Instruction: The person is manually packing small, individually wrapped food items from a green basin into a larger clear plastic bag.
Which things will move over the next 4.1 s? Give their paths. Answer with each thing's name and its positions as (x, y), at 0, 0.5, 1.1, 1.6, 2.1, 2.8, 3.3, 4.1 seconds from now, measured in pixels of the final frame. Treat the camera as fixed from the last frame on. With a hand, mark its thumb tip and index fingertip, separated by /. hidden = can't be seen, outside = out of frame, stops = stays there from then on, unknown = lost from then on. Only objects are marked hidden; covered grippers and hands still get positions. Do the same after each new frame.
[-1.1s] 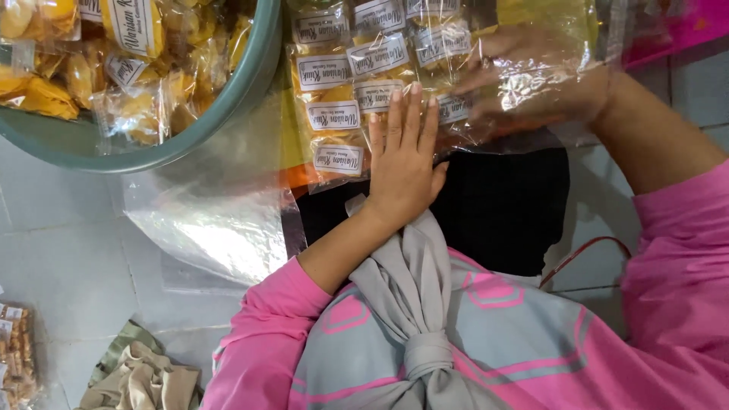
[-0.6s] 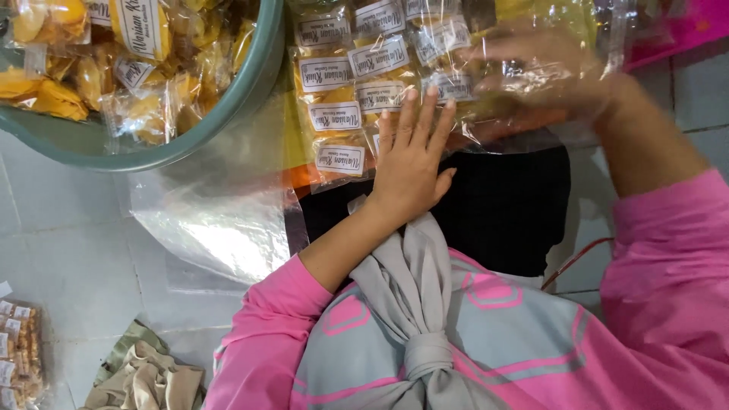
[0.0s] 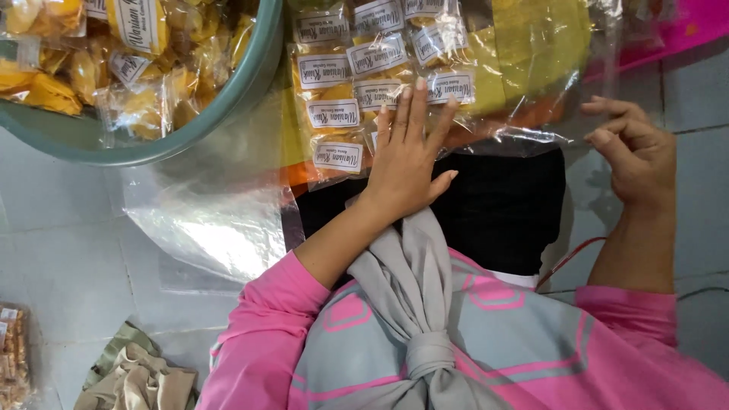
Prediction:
small labeled packet of yellow chips: hidden hidden hidden hidden (364, 187) (417, 241) (405, 252) (410, 250)
left hand: (453, 170)/(449, 99) (449, 178)/(455, 112) (200, 54)/(142, 1) (87, 54)/(65, 39) (360, 198)/(330, 161) (413, 233)/(406, 185) (415, 258)/(409, 250) (417, 248)/(412, 244)
right hand: (599, 137)/(598, 142) (487, 143)/(519, 80) (399, 172)/(405, 152) (362, 215)/(355, 209) (404, 253)/(397, 173) (438, 222)/(441, 210) (440, 229)/(440, 227) (453, 221)/(465, 219)

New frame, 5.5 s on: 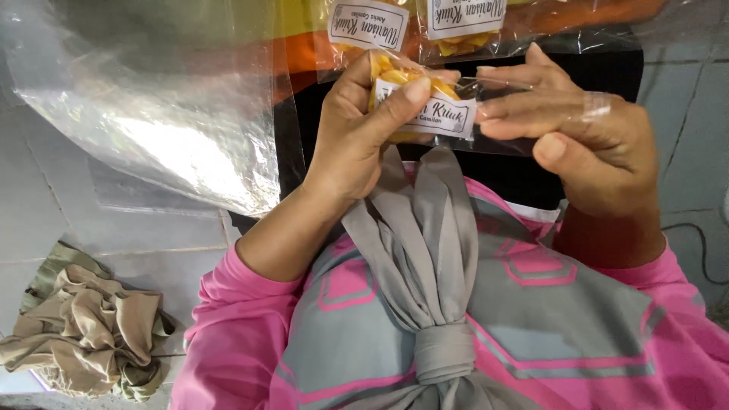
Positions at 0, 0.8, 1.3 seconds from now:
left hand: (420, 92)/(416, 74) (426, 100)/(415, 59) (433, 101)/(423, 64)
right hand: (531, 147)/(497, 133) (516, 167)/(488, 150) (514, 161)/(476, 130)

